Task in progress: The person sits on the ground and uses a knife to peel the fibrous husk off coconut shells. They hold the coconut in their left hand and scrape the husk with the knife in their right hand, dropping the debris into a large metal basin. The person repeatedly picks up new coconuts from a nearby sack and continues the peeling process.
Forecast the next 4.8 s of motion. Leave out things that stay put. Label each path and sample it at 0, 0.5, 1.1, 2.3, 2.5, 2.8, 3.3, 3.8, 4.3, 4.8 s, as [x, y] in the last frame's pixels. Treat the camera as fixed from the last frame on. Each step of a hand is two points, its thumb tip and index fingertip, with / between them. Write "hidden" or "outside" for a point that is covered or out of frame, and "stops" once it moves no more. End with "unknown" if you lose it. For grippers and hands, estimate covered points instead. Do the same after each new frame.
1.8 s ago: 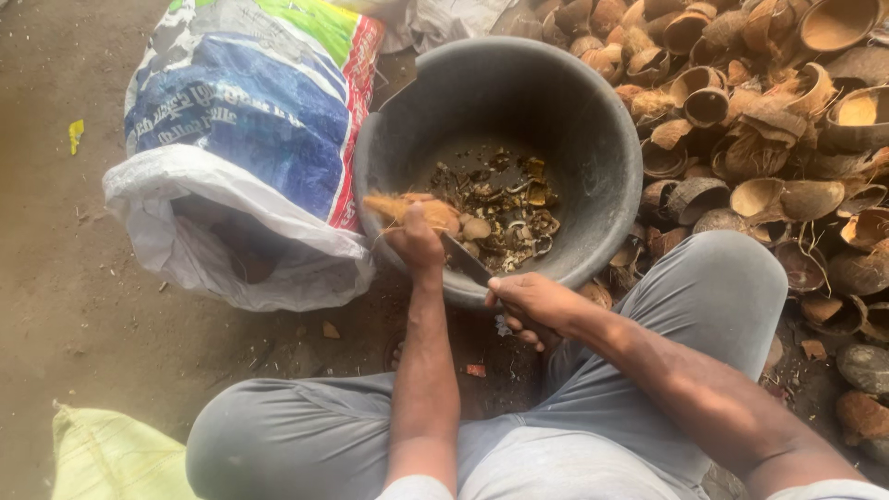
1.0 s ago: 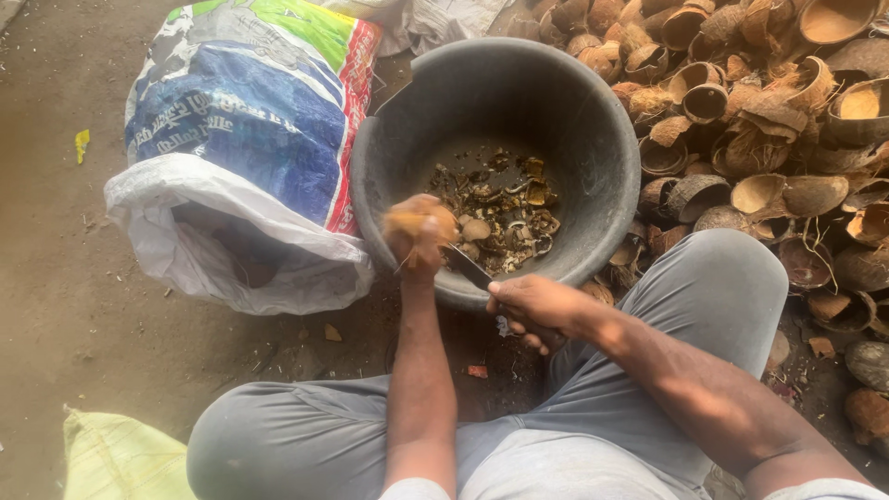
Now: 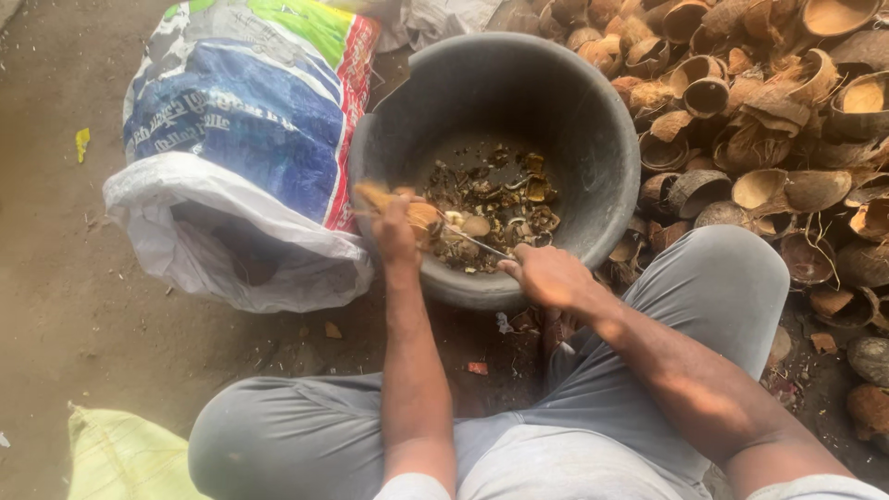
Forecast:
knife with dark handle: [489, 249] [493, 237] [478, 263] [470, 256] [517, 222] [498, 224] [521, 260] [480, 287] [467, 286] [470, 269]
coconut shell with long fibrous tuft: [406, 210] [411, 210] [413, 216] [408, 203] [392, 211] [416, 218] [406, 216] [403, 229] [409, 230] [420, 217]
round brown coconut kernel: hidden hidden hidden [431, 193] [523, 136] [512, 193] stops
left hand: [401, 199]/[403, 192] [386, 200]/[397, 190] [395, 204]/[418, 187] [376, 198]/[392, 190] [370, 200]/[387, 187] [384, 202]/[416, 191] [380, 207]/[404, 192] [380, 223]/[395, 201] [388, 223]/[409, 199] [400, 214]/[407, 195]
right hand: [498, 264]/[519, 278] [512, 266]/[523, 244] [511, 295]/[500, 267] [495, 294]/[488, 272] [526, 264]/[526, 241] [513, 260]/[510, 239] [517, 278]/[512, 243] [517, 318]/[503, 285] [504, 320]/[492, 288] [502, 307]/[498, 290]

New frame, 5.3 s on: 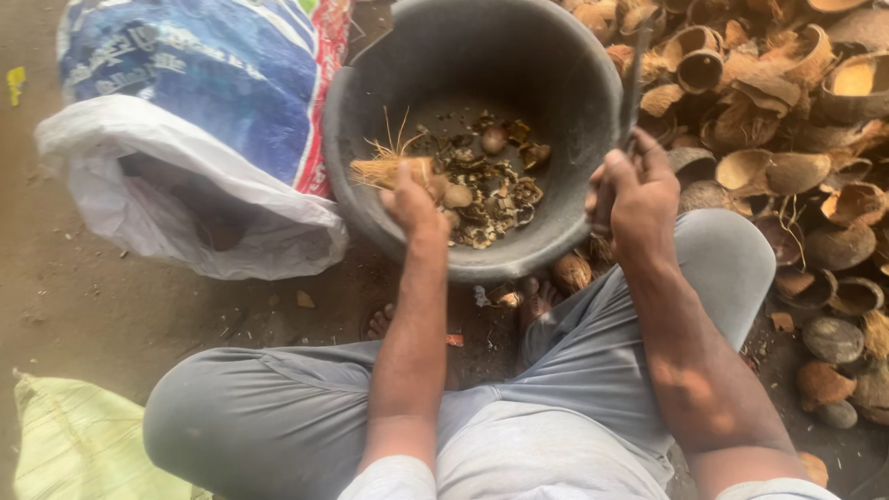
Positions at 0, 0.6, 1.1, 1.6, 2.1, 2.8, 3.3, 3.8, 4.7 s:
knife with dark handle: [628, 118] [594, 98] [603, 89] [651, 84] [583, 92] [474, 152] [447, 155] [474, 231] [479, 217]
small dark cup-shaped coconut shell: hidden hidden hidden hidden hidden hidden [289, 231] [293, 249] [428, 202]
left hand: [404, 158]/[406, 156] [497, 162]/[498, 166] [505, 191]/[504, 193] [509, 96]/[507, 91] [209, 141]/[197, 142] [229, 159]/[217, 164] [260, 232]/[270, 222] [255, 263]/[280, 233] [435, 189]/[443, 183]
right hand: [616, 154]/[622, 127] [584, 138]/[589, 118] [593, 132]/[599, 114] [635, 116]/[636, 101] [587, 124]/[582, 109] [487, 182]/[489, 176] [459, 186]/[462, 174] [462, 245]/[456, 218] [510, 235]/[498, 215]

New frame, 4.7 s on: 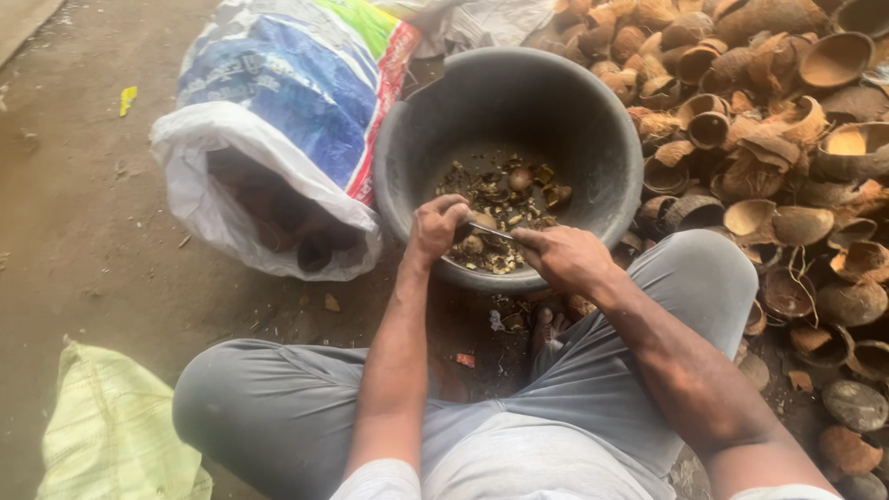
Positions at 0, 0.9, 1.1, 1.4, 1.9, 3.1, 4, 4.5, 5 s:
knife with dark handle: [497, 233] [481, 254] [481, 248] [477, 249] [473, 240] [465, 247] [465, 249] [462, 240] [487, 215]
small dark cup-shaped coconut shell: [453, 218] [447, 210] [447, 209] [435, 202] [448, 208] [443, 211] [431, 207] [429, 202] [433, 197]
left hand: [461, 207]/[468, 204] [432, 189]/[446, 182] [432, 193]/[440, 187] [409, 187]/[425, 182] [422, 192]/[433, 186] [419, 194]/[433, 187] [420, 196]/[430, 188] [413, 196]/[420, 186] [436, 190]/[409, 178]
right hand: [523, 251]/[514, 235] [504, 271]/[500, 256] [496, 265]/[495, 256] [499, 269]/[495, 256] [492, 262]/[490, 250] [488, 270]/[483, 261] [478, 269]/[476, 259] [474, 268]/[469, 267] [506, 249]/[512, 231]

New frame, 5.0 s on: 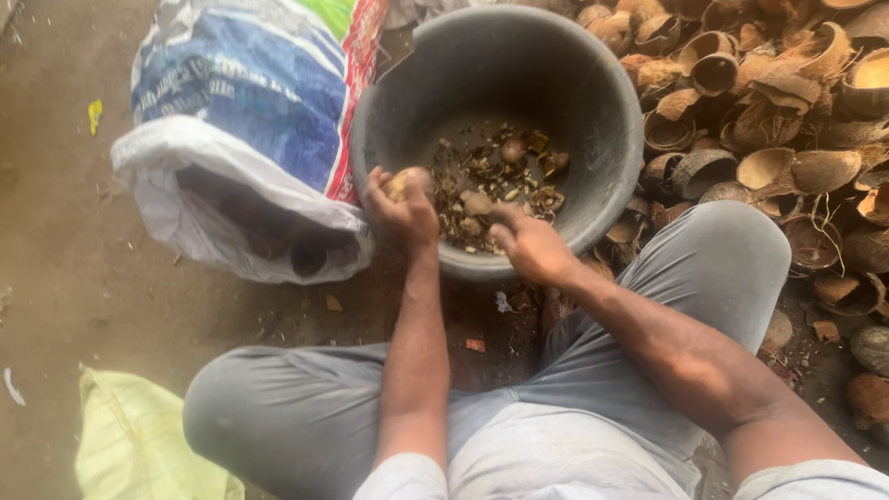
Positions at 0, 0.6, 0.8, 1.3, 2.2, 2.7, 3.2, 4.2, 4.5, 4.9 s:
knife with dark handle: [469, 198] [496, 160] [508, 153] [538, 134] [512, 108] [509, 136] [458, 149] [461, 219] [458, 251] [455, 257]
small dark cup-shaped coconut shell: [408, 186] [411, 198] [553, 135] hidden hidden hidden hidden hidden hidden hidden
small grey-brown cup-shaped coconut shell: [307, 260] [307, 260] [307, 260] [307, 260] [307, 260] [296, 241] [287, 225] [409, 227] [398, 222] [422, 212]
left hand: [410, 178]/[381, 169] [370, 192]/[398, 172] [460, 156]/[485, 129] [467, 297]/[464, 294] [512, 300]/[524, 294] [287, 231]/[282, 237] [331, 230]/[318, 234] [381, 201]/[417, 182] [367, 198]/[397, 187] [397, 193]/[414, 186]
right hand: [493, 232]/[498, 211] [509, 206]/[510, 195] [508, 197]/[509, 192] [528, 152]/[537, 132] [509, 154]/[515, 130] [511, 178]/[517, 156] [470, 205]/[479, 190] [479, 248]/[484, 230] [489, 276]/[483, 248] [474, 276]/[468, 261]

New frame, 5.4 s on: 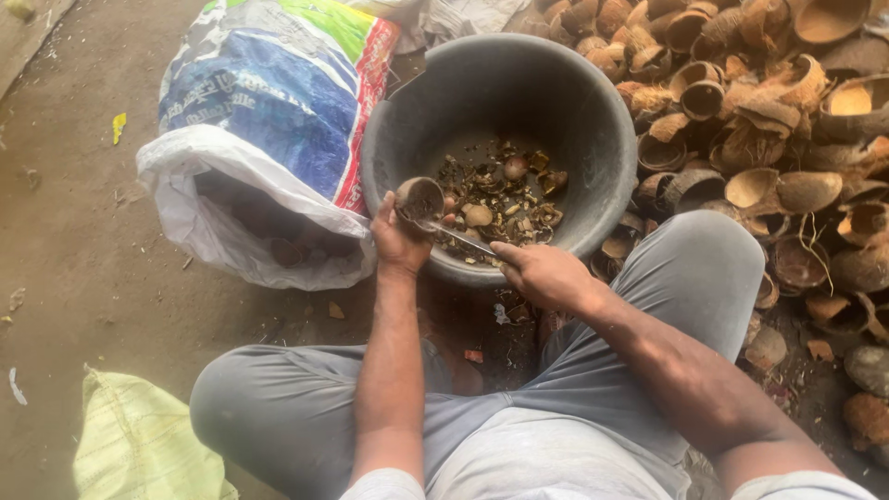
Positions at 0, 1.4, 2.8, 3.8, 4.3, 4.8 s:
knife with dark handle: [469, 242] [463, 231] [451, 231] [476, 242] [469, 240] [480, 224]
small grey-brown cup-shaped coconut shell: [420, 201] [429, 213] [433, 194] [562, 96] hidden hidden
left hand: [384, 189]/[423, 182] [396, 195]/[420, 184] [401, 190]/[422, 180] [513, 135]/[501, 109] [328, 214]/[317, 215] [319, 216]/[294, 229]
right hand: [503, 268]/[493, 244] [487, 259]/[480, 236] [487, 265]/[474, 236] [493, 265]/[490, 251] [496, 264]/[497, 247] [503, 252]/[508, 228]

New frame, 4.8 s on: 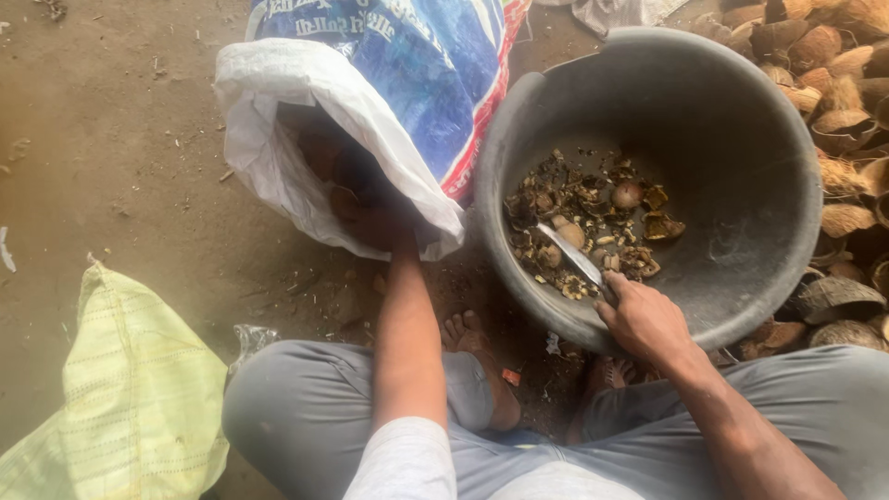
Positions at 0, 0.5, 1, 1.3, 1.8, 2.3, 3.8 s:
knife with dark handle: [579, 260] [568, 262] [627, 240] [614, 246] [662, 253] [587, 333] [585, 303]
orange-brown husked coconut with small opening: hidden hidden [459, 212] [561, 289] [533, 250] [530, 255] [526, 233]
left hand: [385, 181]/[352, 185] [363, 184]/[339, 194] [404, 218]/[417, 213] [534, 236]/[557, 240] [505, 225]/[532, 215] [507, 233]/[527, 215] [499, 216]/[511, 194]
right hand: [599, 303]/[608, 275] [589, 303]/[595, 271] [620, 296]/[611, 278] [577, 314]/[599, 276] [653, 320]/[642, 291] [630, 388]/[622, 344] [614, 366]/[606, 331]

